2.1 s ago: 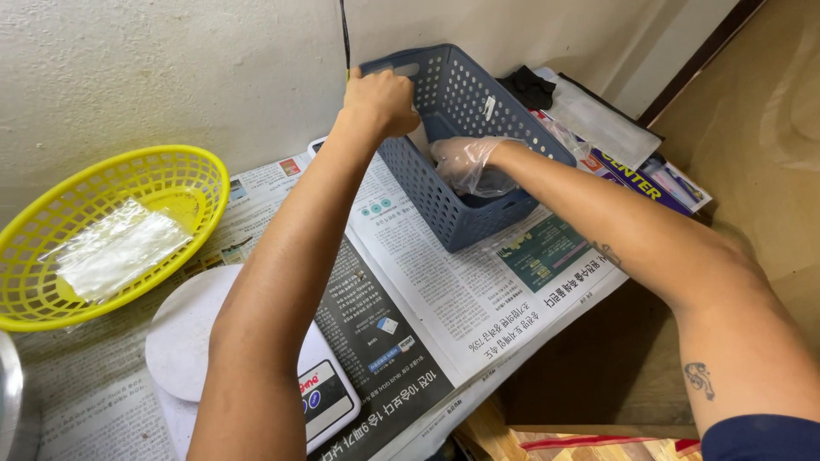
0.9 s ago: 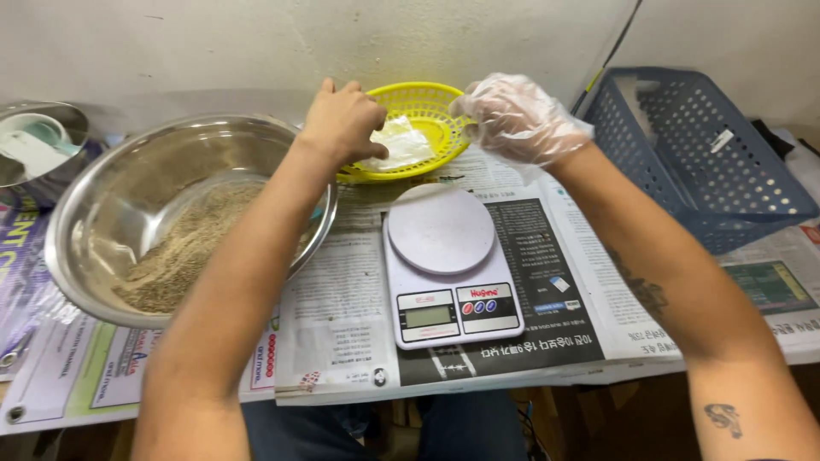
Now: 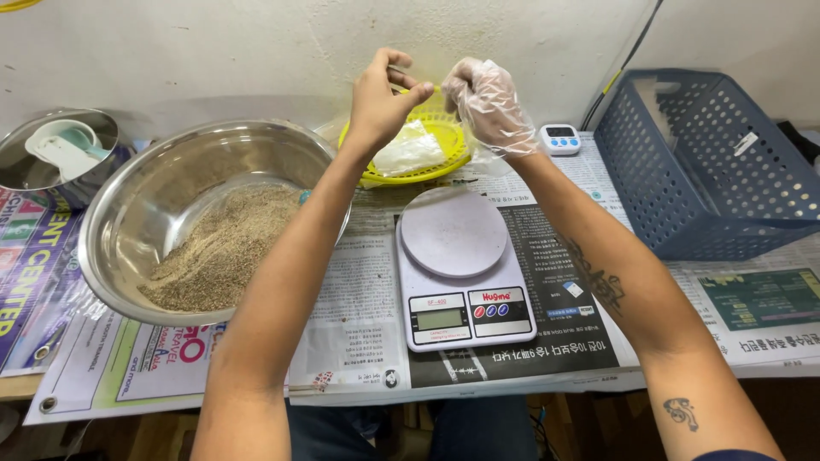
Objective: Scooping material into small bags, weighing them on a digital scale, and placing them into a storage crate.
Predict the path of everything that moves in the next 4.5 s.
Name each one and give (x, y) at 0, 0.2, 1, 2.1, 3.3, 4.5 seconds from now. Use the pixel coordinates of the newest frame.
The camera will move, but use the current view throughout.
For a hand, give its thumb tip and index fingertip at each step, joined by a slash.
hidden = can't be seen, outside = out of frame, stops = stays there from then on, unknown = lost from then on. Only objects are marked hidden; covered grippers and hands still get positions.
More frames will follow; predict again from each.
small clear plastic bag: (436, 96) (438, 85) (440, 100) (430, 130) (442, 149) (201, 156)
blue plastic measuring scoop: (305, 197) (305, 197) (305, 197) (305, 197) (305, 197) (293, 212)
left hand: (434, 94)/(414, 69) (437, 83)/(442, 81) (443, 118)/(419, 122) (439, 151)/(438, 132) (425, 146)/(427, 133) (231, 175)/(207, 166)
right hand: (453, 85)/(446, 102) (440, 77)/(441, 95) (440, 96)/(445, 79) (441, 124)/(431, 119) (427, 180)/(403, 139) (300, 220)/(293, 202)

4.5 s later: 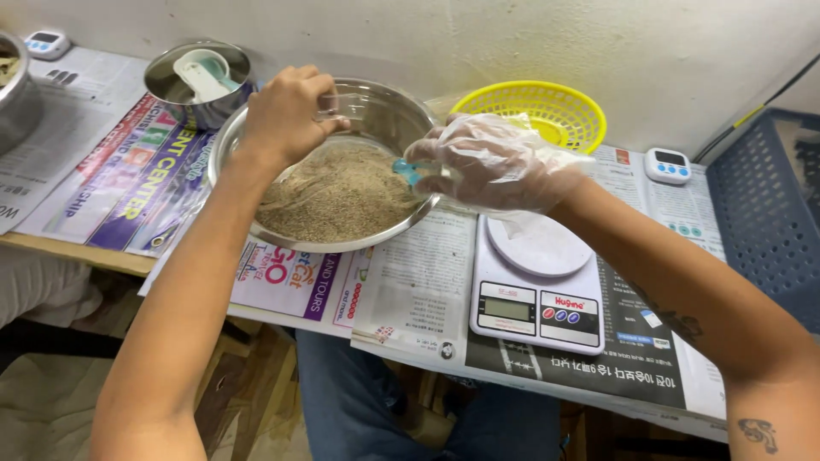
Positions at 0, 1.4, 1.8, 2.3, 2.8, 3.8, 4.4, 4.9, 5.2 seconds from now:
small clear plastic bag: (329, 105) (308, 122) (321, 137) (335, 130) (340, 129) (327, 107) (320, 103) (321, 102) (334, 110)
blue plastic measuring scoop: (410, 172) (356, 139) (380, 154) (379, 133) (415, 151) (367, 57) (349, 47) (348, 45) (375, 34)
left hand: (348, 129)/(332, 116) (318, 130)/(294, 127) (318, 143)/(303, 140) (333, 144)/(324, 128) (346, 152)/(323, 129) (330, 86)/(354, 112) (289, 70)/(350, 103) (288, 71)/(348, 101) (333, 92)/(357, 109)
right hand: (414, 181)/(409, 163) (377, 116)/(396, 114) (411, 133)/(429, 136) (381, 121)/(428, 127) (424, 132)/(416, 146) (447, 36)/(390, 37) (405, 10)/(403, 47) (418, 20)/(408, 48) (445, 35)/(429, 51)

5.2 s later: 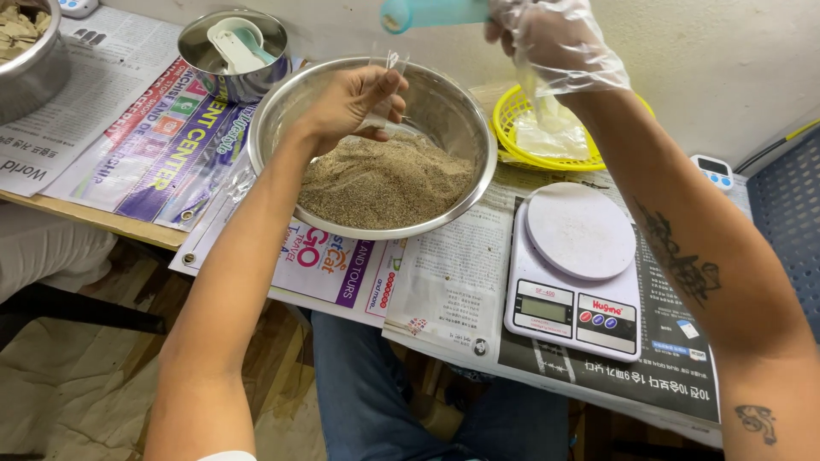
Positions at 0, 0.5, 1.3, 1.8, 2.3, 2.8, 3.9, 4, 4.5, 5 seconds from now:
small clear plastic bag: (383, 90) (358, 51) (380, 87) (385, 86) (385, 91) (393, 79) (609, 169) (614, 170) (599, 197) (599, 193)
blue plastic measuring scoop: (433, 12) (443, 108) (427, 32) (434, 30) (436, 41) (448, 159) (466, 162) stops
left hand: (388, 70)/(404, 91) (325, 6)/(378, 31) (351, 41)/(400, 97) (356, 44)/(405, 103) (362, 48)/(405, 104) (400, 52)/(423, 77) (607, 170)/(604, 144) (606, 174)/(602, 142) (599, 201)/(593, 164) (593, 198)/(596, 171)
right hand: (508, 17)/(490, 33) (485, 88)/(466, 93) (497, 30)/(479, 40) (495, 30)/(481, 52) (489, 33)/(474, 35) (471, 134)/(485, 158) (617, 175)/(620, 172) (617, 177)/(624, 172) (611, 190)/(606, 189) (607, 199)/(603, 190)

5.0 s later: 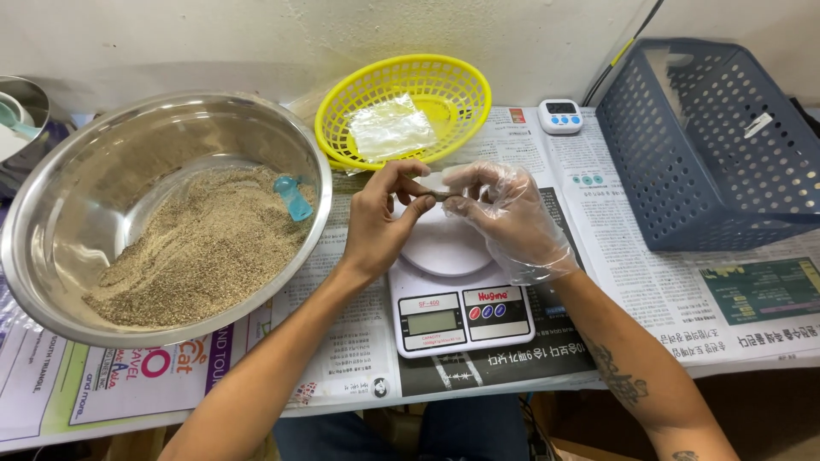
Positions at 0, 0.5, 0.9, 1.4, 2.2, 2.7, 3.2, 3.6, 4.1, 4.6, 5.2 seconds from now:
small clear plastic bag: (438, 193) (440, 210) (438, 202) (441, 202) (442, 211) (439, 213) (439, 219) stops
left hand: (438, 197)/(428, 170) (436, 195)/(431, 193) (441, 210)/(431, 196) (444, 207)/(436, 202) (442, 215)/(435, 215) (436, 220)/(431, 213) (433, 212)/(432, 218) (434, 206)/(431, 201) (433, 207)/(427, 198) (433, 216)/(420, 216) (430, 222)/(425, 182)
right hand: (445, 200)/(438, 192) (451, 209)/(449, 200) (449, 213)/(444, 201) (446, 207)/(444, 201) (449, 213)/(444, 199) (442, 217)/(438, 189) (451, 217)/(435, 184) (458, 213)/(445, 175) (457, 204)/(449, 161) (455, 195)/(463, 155) (466, 188)/(461, 163)

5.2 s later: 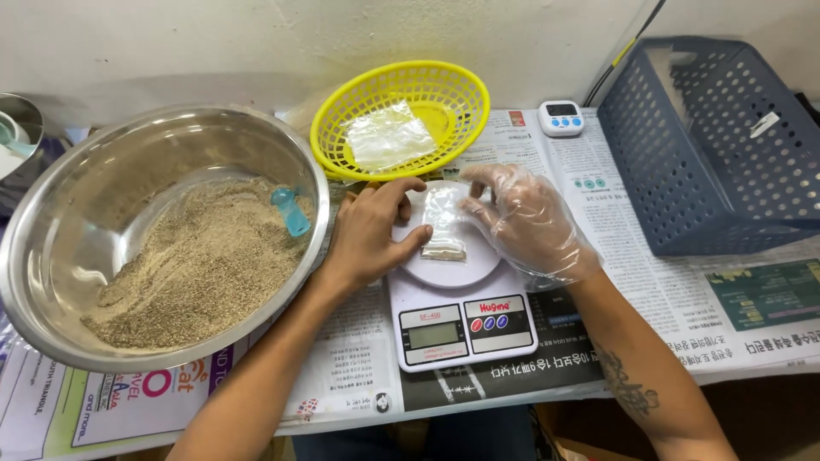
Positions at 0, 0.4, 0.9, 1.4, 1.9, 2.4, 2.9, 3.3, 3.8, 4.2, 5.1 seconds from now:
small clear plastic bag: (443, 227) (443, 227) (443, 227) (443, 227) (443, 227) (443, 227) (443, 227) (443, 227) (445, 235) (453, 246) (440, 218)
left hand: (430, 231)/(424, 190) (433, 234)/(430, 220) (434, 226)/(428, 222) (432, 223)/(424, 222) (430, 224)/(424, 220) (429, 219)/(424, 195) (435, 223)/(412, 188) (442, 242)/(418, 190) (446, 248)/(418, 191) (443, 240)/(423, 192) (440, 220)/(431, 195)
right hand: (466, 196)/(461, 170) (477, 216)/(473, 211) (480, 353)/(468, 325) (513, 332)/(497, 309) (519, 321)/(511, 298) (512, 329)/(512, 279) (501, 327)/(506, 272) (485, 244)/(472, 218) (437, 256)/(434, 176) (450, 217)/(452, 175) (452, 208)/(456, 201)

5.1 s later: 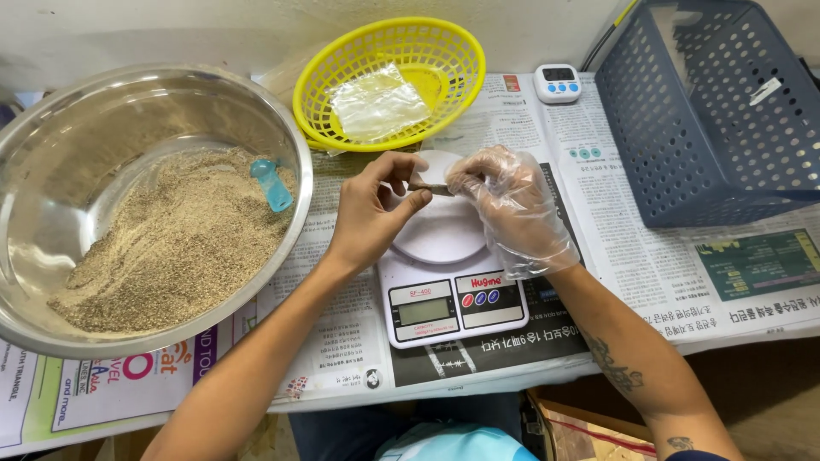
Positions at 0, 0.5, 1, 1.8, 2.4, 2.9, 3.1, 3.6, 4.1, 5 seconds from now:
small clear plastic bag: (433, 188) (436, 186) (429, 189) (434, 206) (447, 228) (447, 198) (477, 175) (780, 75) (707, 122) (667, 106)
left hand: (433, 190)/(423, 164) (434, 187)/(426, 177) (433, 189)/(426, 189) (441, 208)/(430, 204) (445, 217)/(437, 225) (454, 181)/(443, 195) (484, 165)/(477, 166) (767, 70)/(797, 8) (723, 90)/(727, 93) (679, 61)/(664, 51)
right hand: (446, 178)/(450, 170) (443, 193)/(443, 195) (443, 184)/(431, 179) (444, 198)/(439, 190) (439, 212)/(440, 191) (453, 207)/(448, 185) (487, 180)/(485, 166) (771, 106)/(767, 96) (726, 148)/(724, 145) (663, 167)/(665, 148)

